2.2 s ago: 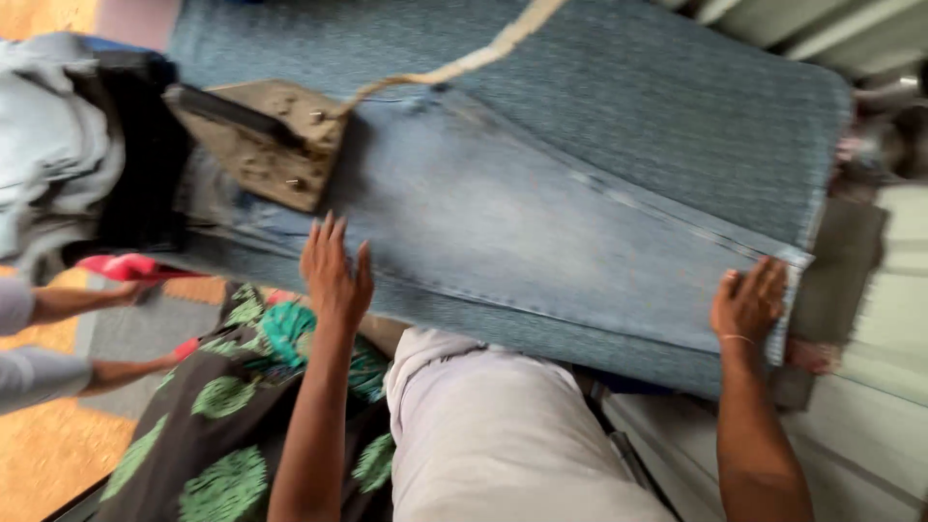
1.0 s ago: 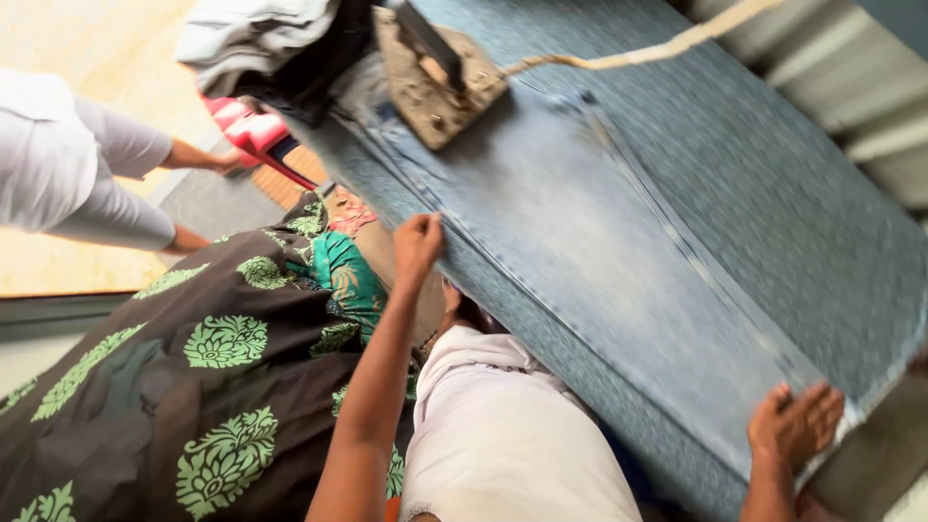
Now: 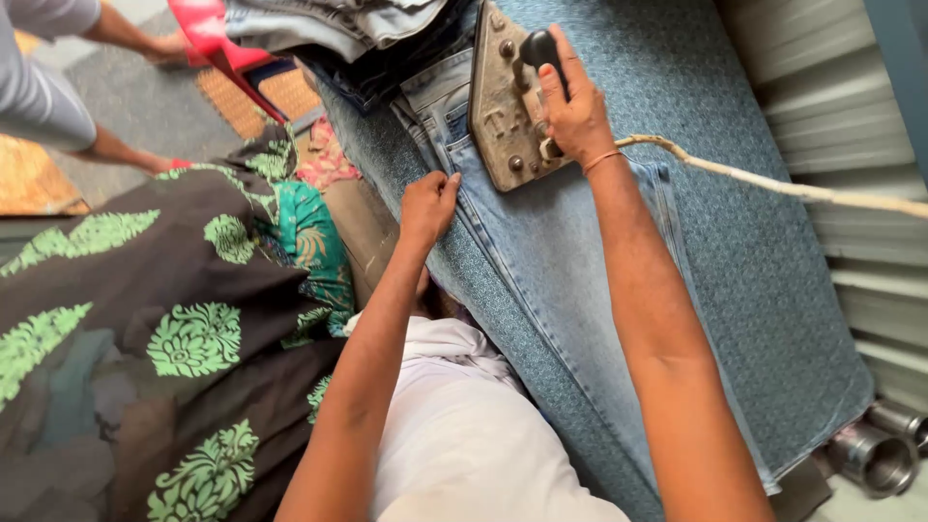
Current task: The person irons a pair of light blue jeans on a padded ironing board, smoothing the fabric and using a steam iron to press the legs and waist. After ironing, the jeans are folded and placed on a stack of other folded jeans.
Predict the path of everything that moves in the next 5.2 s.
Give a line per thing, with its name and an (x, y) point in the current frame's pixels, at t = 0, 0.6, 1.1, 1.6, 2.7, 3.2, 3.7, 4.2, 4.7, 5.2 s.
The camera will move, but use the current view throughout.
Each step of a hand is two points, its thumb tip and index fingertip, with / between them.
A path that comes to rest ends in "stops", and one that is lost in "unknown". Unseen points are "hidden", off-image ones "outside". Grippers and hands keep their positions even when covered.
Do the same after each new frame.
heavy metal iron with black handle: (522, 104) (538, 308) (496, 201) (483, 166) (478, 152) (485, 163) stops
light blue jeans: (573, 261) (604, 262) (603, 245) (605, 248) (608, 279) (590, 300) (593, 273) stops
left hand: (459, 170)/(448, 186) (457, 171)/(445, 185) (420, 104)/(411, 123) (410, 78)/(402, 92) (387, 132)/(380, 129) (521, 288)/(510, 276) (612, 370)/(621, 317) (619, 366)/(631, 315) (620, 371)/(630, 319) (485, 321)/(471, 292)
right hand: (541, 72)/(553, 30) (546, 308)/(550, 279) (506, 173)/(511, 155) (489, 135)/(496, 118) (497, 169)/(523, 135) (685, 468)/(724, 480) (680, 464)/(717, 474) outside (830, 517)/outside (711, 466)/(725, 466)

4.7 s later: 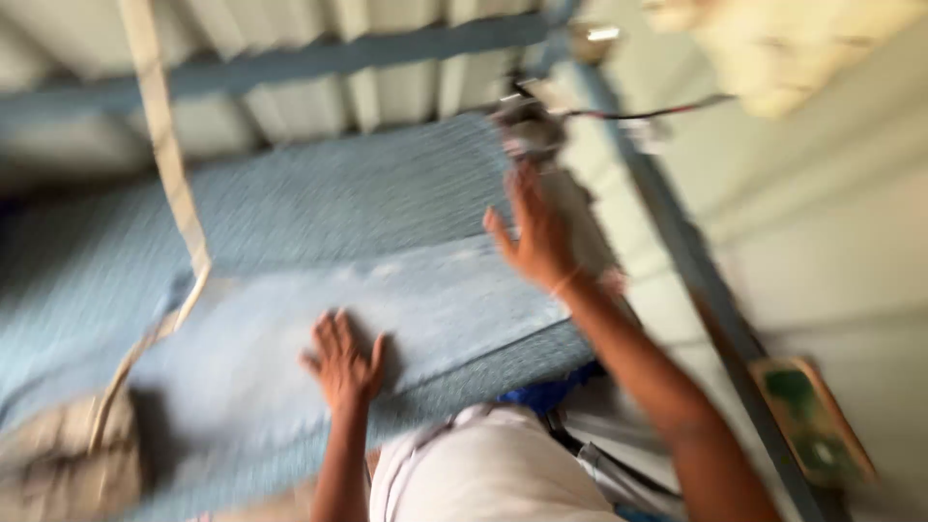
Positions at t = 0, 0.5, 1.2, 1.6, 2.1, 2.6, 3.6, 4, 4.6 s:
heavy metal iron with black handle: (70, 461) (70, 461) (59, 448) (92, 443) (367, 349) (478, 309) (407, 279) (496, 274) (502, 275)
left hand: (384, 336)/(338, 314) (281, 473)/(245, 481) outside (19, 443)/outside (356, 334)/(342, 325) (360, 332)/(310, 334) (351, 335)/(303, 340) (348, 339)/(299, 343) (347, 343)/(300, 344)
right hand: (497, 216)/(520, 171) (518, 260)/(526, 244) (44, 452)/(26, 436) (9, 461)/(24, 449) (353, 338)/(354, 333) (457, 312)/(476, 298) (386, 263)/(407, 268) (481, 270)/(499, 271) (495, 276)/(511, 276)

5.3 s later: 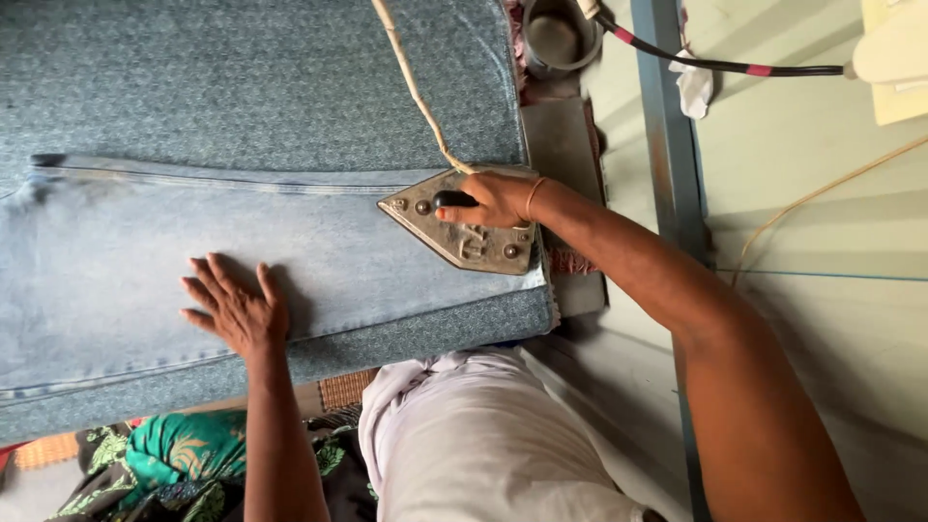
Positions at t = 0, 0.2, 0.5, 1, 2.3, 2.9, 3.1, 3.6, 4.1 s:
heavy metal iron with black handle: (464, 219) (472, 220) (472, 223) (468, 238) (384, 64) stops
light blue jeans: (167, 261) (167, 261) (167, 261) (167, 261) (167, 261) (212, 252) (151, 279) (132, 225) (122, 268)
left hand: (262, 264)/(205, 256) (262, 265)/(206, 256) (262, 263)/(207, 254) (265, 263)/(212, 253) (267, 265)/(213, 255) (420, 278)/(425, 263) (295, 271)/(304, 223) outside outside
right hand: (444, 222)/(474, 221) (457, 228)/(487, 226) (464, 236)/(483, 228) (469, 265)/(484, 245) (498, 250)/(514, 223) (532, 243)/(527, 244) (423, 279)/(424, 254) (150, 325)/(155, 290) (161, 341)/(169, 302)

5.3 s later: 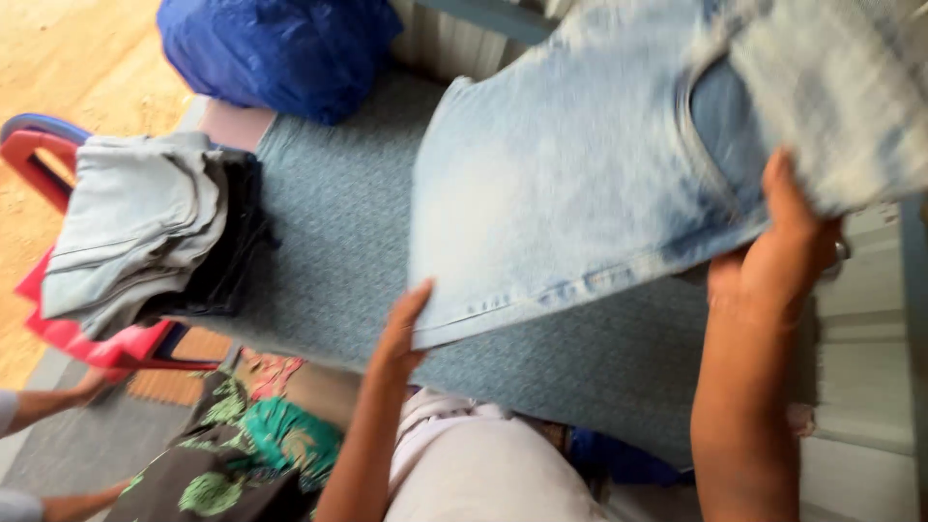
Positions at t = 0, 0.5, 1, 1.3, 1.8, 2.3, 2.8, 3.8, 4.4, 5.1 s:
heavy metal iron with black handle: (685, 223) (685, 223) (685, 223) (685, 223) (685, 223) (685, 223) (685, 223) (685, 212) (670, 363) (501, 302)
light blue jeans: (609, 174) (499, 303) (557, 295) (555, 304) (546, 295) (447, 232) (458, 294) stops
left hand: (425, 285)/(446, 285) (412, 325)/(401, 307) (556, 334)/(525, 293) (532, 279)/(503, 245) (525, 285)/(507, 287) (480, 286)/(477, 268) (465, 337)/(438, 305) (439, 383)/(419, 388) (457, 378)/(423, 367) (487, 410)/(475, 404)
right hand: (758, 179)/(795, 147) (603, 355)/(601, 366) (597, 334)/(591, 332) (608, 338)/(604, 333) (657, 409)/(651, 401) (605, 368)/(599, 357) (499, 318)/(501, 285) (706, 185)/(698, 187) (709, 332)/(694, 348) (516, 274)/(516, 293)

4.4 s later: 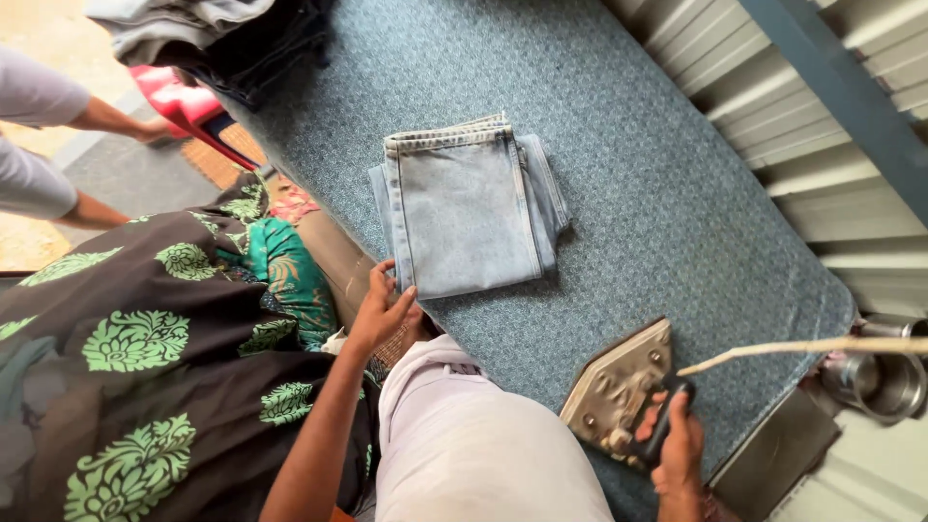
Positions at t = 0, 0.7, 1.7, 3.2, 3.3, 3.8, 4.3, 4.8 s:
heavy metal iron with black handle: (629, 399) (493, 240) (417, 182) (479, 209) (482, 218) (577, 408) (634, 495) (711, 472)
left hand: (413, 286)/(392, 259) (421, 329)/(414, 318) (371, 277)/(361, 268) (413, 267)/(400, 259) (414, 267)/(399, 259) (393, 276)/(379, 269) unknown
right hand: (685, 393)/(661, 399) (512, 215)/(504, 236) (658, 417)/(698, 435) (466, 168)/(472, 194) (471, 180)/(476, 204) (620, 405)/(594, 417) outside (784, 502)/(741, 489)

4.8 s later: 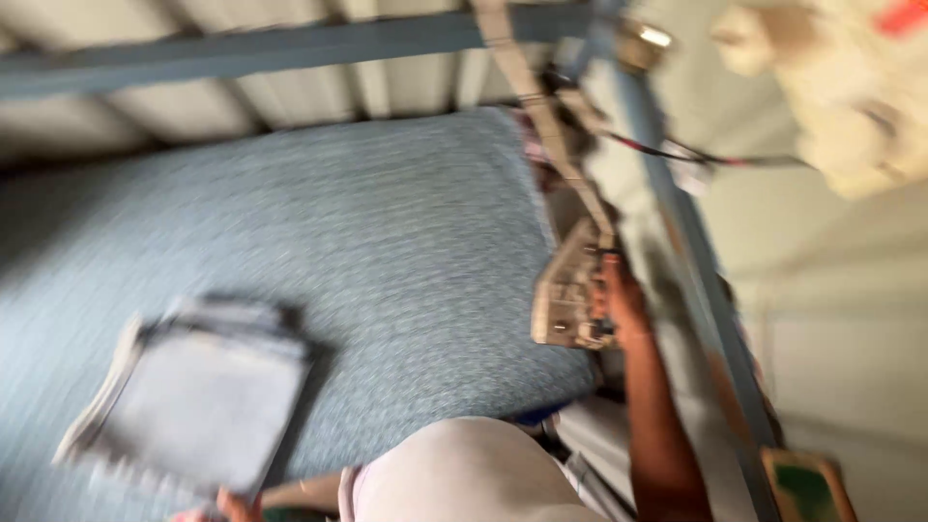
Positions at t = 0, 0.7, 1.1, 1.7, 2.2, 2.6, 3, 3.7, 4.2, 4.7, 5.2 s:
light blue jeans: (196, 403) (196, 391) (153, 457) (59, 420) (59, 420) (59, 420) (59, 420) (59, 420) hidden hidden hidden
stack of folded jeans: outside outside outside outside outside outside outside outside (22, 478) (147, 387) (74, 418)
left hand: (216, 474)/(185, 507) (199, 469)/(201, 468) outside outside outside outside outside outside outside (2, 429)/(52, 430) outside
right hand: (610, 259)/(596, 278) (340, 390)/(328, 424) (200, 358)/(156, 384) (309, 357)/(293, 381) (162, 425)/(175, 423) outside outside outside (51, 450)/(97, 403) (174, 365)/(196, 348) (127, 376)/(141, 368)

